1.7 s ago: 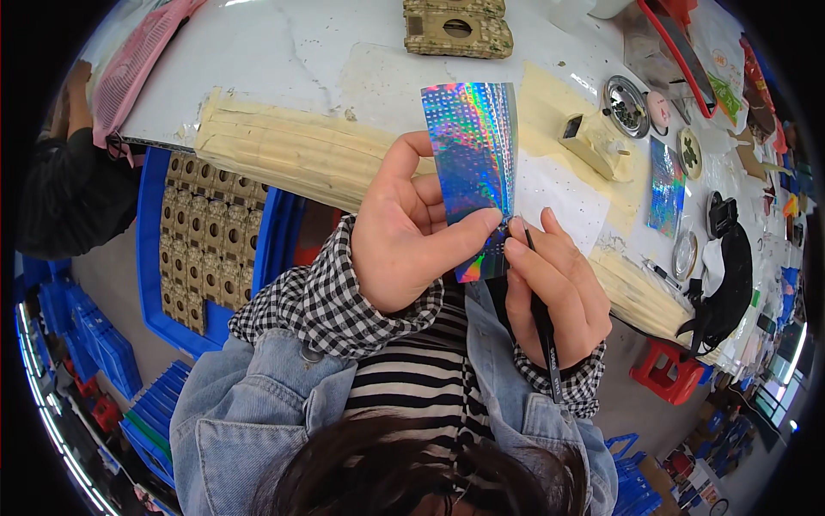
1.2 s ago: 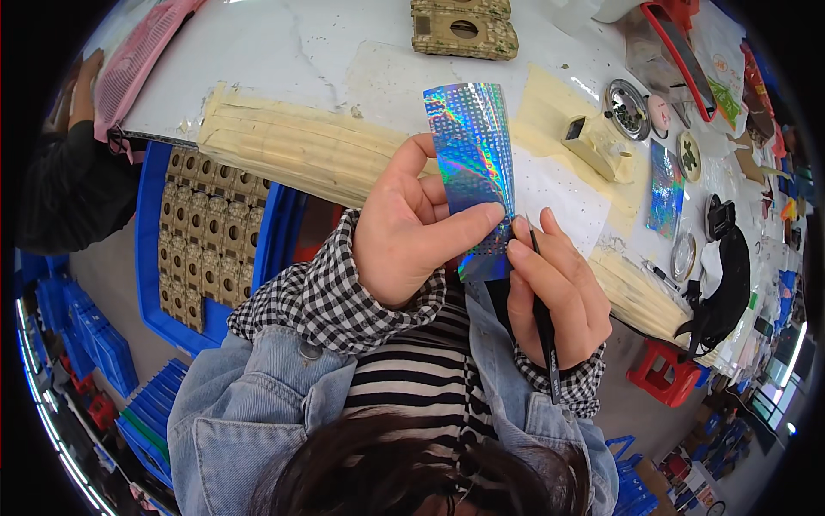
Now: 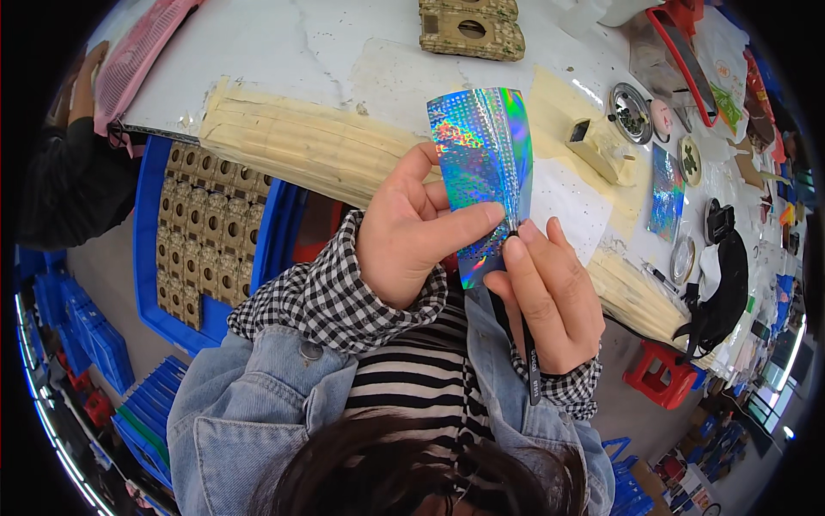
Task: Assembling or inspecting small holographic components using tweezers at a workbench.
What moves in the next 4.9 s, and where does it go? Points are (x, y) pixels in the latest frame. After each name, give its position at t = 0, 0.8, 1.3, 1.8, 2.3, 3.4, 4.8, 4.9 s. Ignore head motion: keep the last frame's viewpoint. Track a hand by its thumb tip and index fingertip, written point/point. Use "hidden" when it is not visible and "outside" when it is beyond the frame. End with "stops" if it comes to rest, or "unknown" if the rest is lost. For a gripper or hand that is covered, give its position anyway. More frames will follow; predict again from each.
holographic sticker sheet: (483, 181) (483, 180) (413, 127) (417, 131) (467, 152) (480, 168) (473, 176) (472, 177)
black tweezers: (525, 313) (548, 318) (525, 281) (545, 281) (560, 307) (547, 308) (533, 312) (533, 312)
left hand: (496, 207)/(477, 156) (483, 199)/(464, 145) (413, 147)/(392, 103) (416, 145)/(394, 101) (469, 195)/(440, 123) (483, 217)/(461, 147) unknown
right hand: (487, 272)/(508, 236) (500, 281)/(524, 241) (505, 236)/(511, 209) (520, 245)/(526, 225) (502, 289)/(541, 232) (491, 282)/(529, 231) (484, 282)/(522, 234) (483, 281)/(522, 232)

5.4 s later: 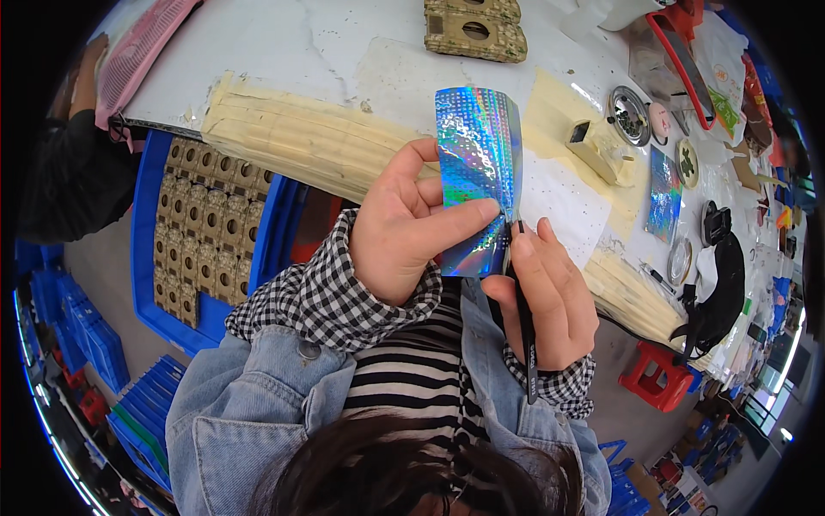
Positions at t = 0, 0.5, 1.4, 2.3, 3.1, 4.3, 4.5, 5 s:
black tweezers: (525, 310) (521, 310) (527, 313) (530, 312) hidden (529, 311) (532, 314) (540, 320)

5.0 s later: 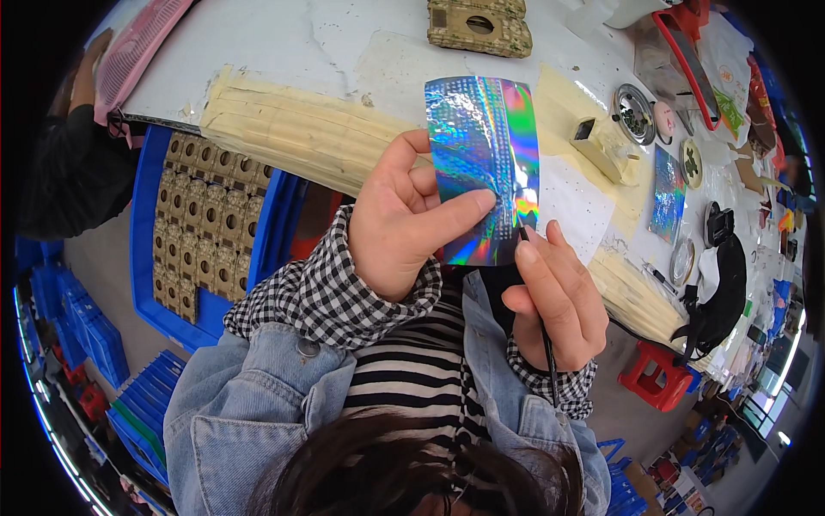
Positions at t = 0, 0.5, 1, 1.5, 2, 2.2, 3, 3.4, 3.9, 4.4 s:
holographic sticker sheet: (485, 169) (404, 112) (416, 119) (456, 148) (486, 172) (486, 171) (480, 175) (476, 175) (479, 176) (488, 176)
black tweezers: (543, 320) (528, 275) (517, 281) (576, 299) (548, 309) (545, 309) (538, 309) (537, 309) (533, 307) (522, 309)
left hand: (480, 191)/(458, 137) (400, 130)/(380, 93) (410, 137)/(387, 98) (449, 170)/(423, 118) (487, 210)/(463, 143) (488, 209)/(462, 144) (488, 212)/(463, 149) (489, 212)/(460, 147) (490, 205)/(467, 147) (492, 200)/(470, 150)
right hand: (491, 286)/(521, 243) (499, 241)/(513, 212) (495, 252)/(510, 239) (534, 269)/(551, 242) (506, 275)/(521, 250) (505, 270)/(520, 248) (502, 269)/(515, 246) (505, 266)/(514, 244) (500, 264)/(514, 237) (485, 272)/(505, 239)

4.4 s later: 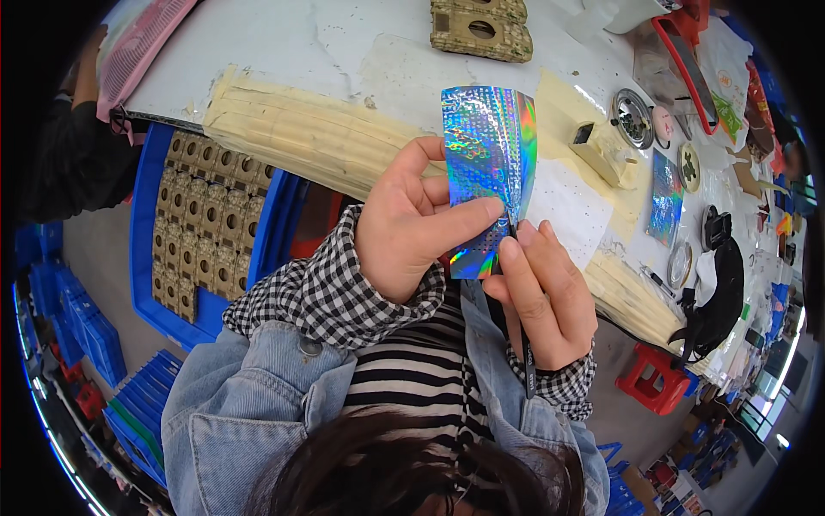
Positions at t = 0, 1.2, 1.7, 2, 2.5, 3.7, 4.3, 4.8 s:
holographic sticker sheet: (489, 178) (428, 132) (473, 162) (495, 172) (488, 171) (483, 177) (497, 176) (495, 177)
black tweezers: (521, 310) (529, 269) (587, 304) (549, 307) (543, 305) (537, 307) (574, 297) (567, 296)
left hand: (492, 202)/(471, 153) (418, 148)/(397, 104) (467, 187)/(443, 133) (489, 210)/(465, 147) (490, 211)/(465, 148) (490, 206)/(464, 151) (495, 212)/(467, 146) (498, 218)/(470, 150)
right hand: (484, 273)/(505, 240) (521, 235)/(523, 221) (546, 269)/(559, 244) (515, 265)/(518, 246) (511, 263)/(514, 244) (510, 263)/(512, 240) (520, 294)/(543, 237) (515, 292)/(537, 237)

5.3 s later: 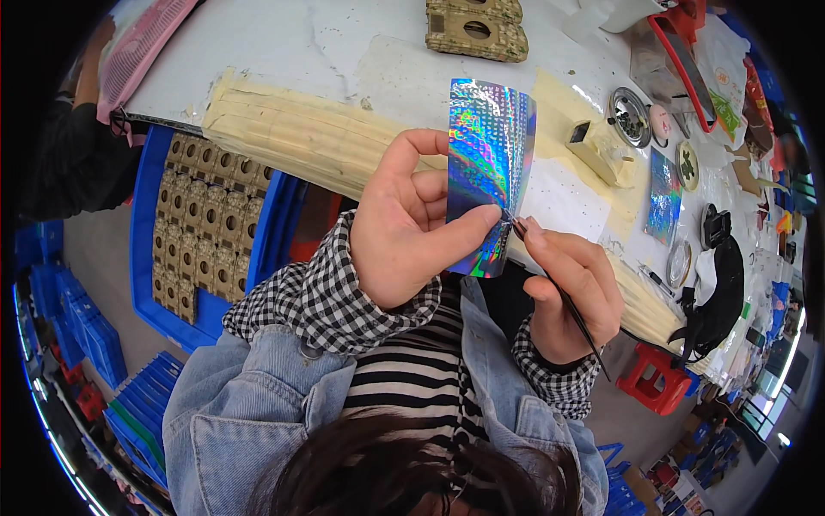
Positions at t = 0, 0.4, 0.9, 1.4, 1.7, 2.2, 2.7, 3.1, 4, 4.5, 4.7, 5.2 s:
holographic sticker sheet: (487, 172) (485, 170) (414, 124) (444, 141) (483, 166) (483, 169) (476, 169) (480, 169) (471, 174) (481, 173) stops
black tweezers: (563, 294) (575, 287) (576, 224) (601, 259) (541, 300) (548, 296) (544, 297) (536, 301) (532, 301) (534, 301) (532, 301) (525, 303)
right hand: (510, 285)/(531, 234) (537, 269)/(546, 230) (541, 198)/(536, 188) (556, 233)/(573, 205) (491, 274)/(515, 228) (499, 268)/(524, 226) (497, 262)/(518, 225) (489, 268)/(515, 229) (487, 264)/(508, 227) (485, 270)/(509, 229) stops

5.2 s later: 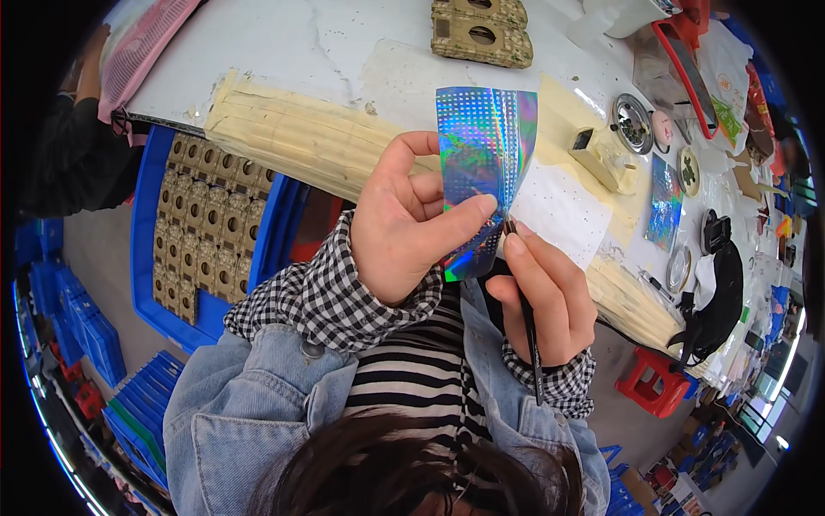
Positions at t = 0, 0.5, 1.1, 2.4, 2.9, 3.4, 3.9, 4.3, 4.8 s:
holographic sticker sheet: (483, 181) (480, 182) (483, 187) (482, 187) (479, 174) (476, 162) (473, 149) (504, 179) (501, 186)
black tweezers: (527, 310) (527, 311) (530, 314) (542, 316) (535, 262) (530, 261) (595, 280) (564, 303) (558, 305)
right hand: (484, 277)/(509, 236) (484, 277)/(509, 239) (484, 283)/(510, 243) (495, 286)/(517, 246) (513, 226)/(527, 203) (518, 224)/(523, 205) (563, 243)/(576, 219) (520, 270)/(545, 235) (508, 273)/(538, 234)

